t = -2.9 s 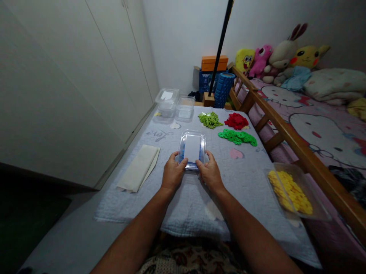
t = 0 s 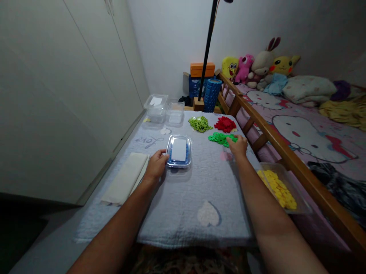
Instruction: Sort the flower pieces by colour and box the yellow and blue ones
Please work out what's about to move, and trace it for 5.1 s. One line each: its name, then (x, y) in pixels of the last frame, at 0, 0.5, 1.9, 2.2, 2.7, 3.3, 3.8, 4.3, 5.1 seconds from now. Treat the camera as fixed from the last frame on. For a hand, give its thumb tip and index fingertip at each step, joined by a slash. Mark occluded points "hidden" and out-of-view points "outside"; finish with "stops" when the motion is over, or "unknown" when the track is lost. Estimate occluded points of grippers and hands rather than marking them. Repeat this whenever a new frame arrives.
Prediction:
clear lidded box of blue flower pieces: (179, 152) (175, 150) (172, 151) (172, 151) (173, 152) (174, 152) (198, 143) (232, 145) (231, 145)
pile of bright green flower pieces: (225, 139) (223, 139) (202, 150) stops
left hand: (170, 156)/(170, 152) (166, 155)/(165, 152) (163, 156)/(163, 153) (163, 156)/(163, 153) (164, 156)/(165, 153) (165, 154)/(166, 154) (172, 158)/(172, 150) (174, 159)/(173, 152) (201, 158)/(202, 152)
right hand: (228, 138)/(233, 136) (225, 133)/(231, 134) (207, 139)/(207, 140) (208, 136)/(210, 134) (199, 143)/(199, 140) (188, 150)/(185, 144) (211, 143)/(210, 135) (243, 143)/(242, 138) (229, 148)/(229, 146)

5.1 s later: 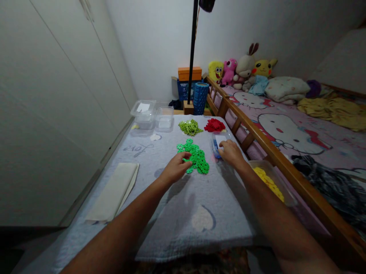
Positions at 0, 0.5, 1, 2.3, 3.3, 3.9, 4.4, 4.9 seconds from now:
clear lidded box of blue flower pieces: (221, 146) (222, 146) (235, 149) (241, 150) (241, 152) stops
left hand: (191, 162)/(192, 156) (216, 152)/(214, 145) (230, 155)/(225, 147) (203, 147)/(203, 141) (176, 156)/(176, 151) (175, 157)/(175, 151) (171, 147)/(171, 142) (167, 134)/(169, 128)
right hand: (219, 149)/(219, 147) (235, 147)/(232, 143) (244, 149)/(240, 148) (238, 157)/(240, 158) (239, 157)/(241, 159) (204, 152)/(206, 149) (200, 148)/(199, 147) (200, 149)/(199, 150)

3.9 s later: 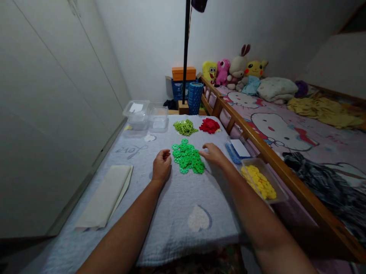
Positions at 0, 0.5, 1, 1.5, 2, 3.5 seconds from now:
empty clear plastic box with lid: (159, 119) (159, 119) (159, 119) (159, 120) (156, 147) (157, 153)
left hand: (170, 157)/(170, 152) (166, 147)/(167, 142) (162, 134)/(164, 128) (159, 131)/(162, 129) (157, 153)/(160, 151) (165, 161)/(164, 160)
right hand: (200, 152)/(202, 149) (195, 148)/(195, 147) (195, 149)/(195, 150) (196, 149)/(195, 151) (196, 149)/(195, 151) (166, 157)/(169, 152)

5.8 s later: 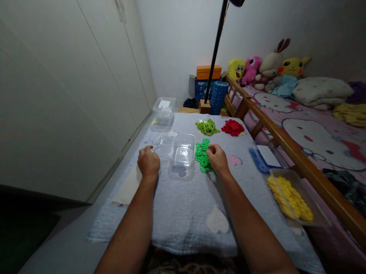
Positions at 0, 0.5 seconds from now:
right hand: (207, 151)/(207, 148) (195, 149)/(196, 142)

